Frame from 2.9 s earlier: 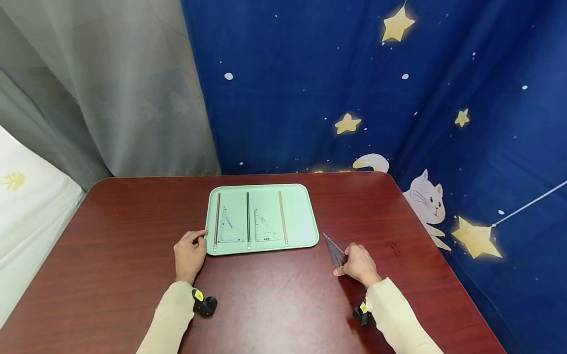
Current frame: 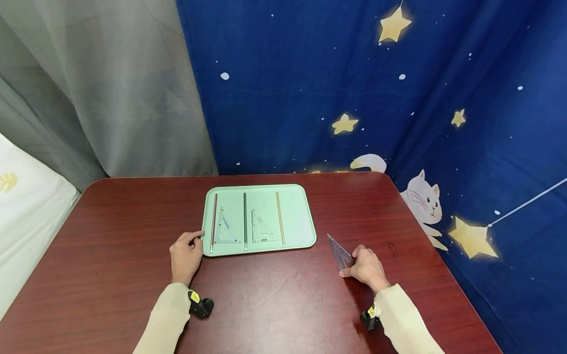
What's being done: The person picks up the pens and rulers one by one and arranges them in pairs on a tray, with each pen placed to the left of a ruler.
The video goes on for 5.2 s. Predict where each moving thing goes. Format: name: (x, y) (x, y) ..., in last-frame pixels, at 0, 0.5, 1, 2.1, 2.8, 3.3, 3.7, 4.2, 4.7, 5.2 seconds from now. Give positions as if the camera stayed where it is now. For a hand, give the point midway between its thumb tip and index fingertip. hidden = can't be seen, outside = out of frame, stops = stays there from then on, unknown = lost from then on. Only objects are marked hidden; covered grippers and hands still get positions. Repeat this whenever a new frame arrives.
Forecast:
clear triangular set square ruler: (340, 255) (341, 254) (341, 253) (342, 253) (343, 252) (345, 253) (345, 259) (342, 252) (332, 231) (315, 217)
right hand: (343, 268) (342, 268) (343, 268) (342, 268) (343, 267) (344, 269) (346, 260) (343, 250) (331, 229) (316, 216)

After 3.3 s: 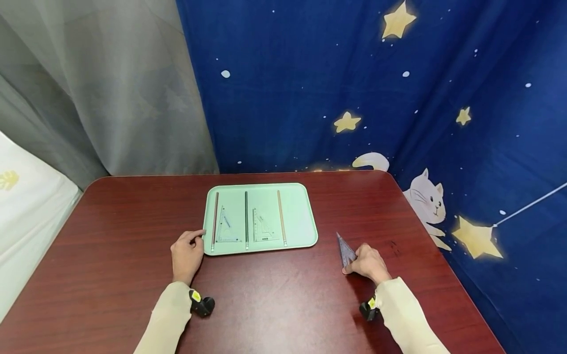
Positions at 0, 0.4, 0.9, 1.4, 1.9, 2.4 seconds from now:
clear triangular set square ruler: (346, 253) (347, 259) (343, 251) (334, 231) (317, 216) (300, 218)
right hand: (346, 269) (347, 260) (345, 250) (333, 229) (318, 215) (303, 218)

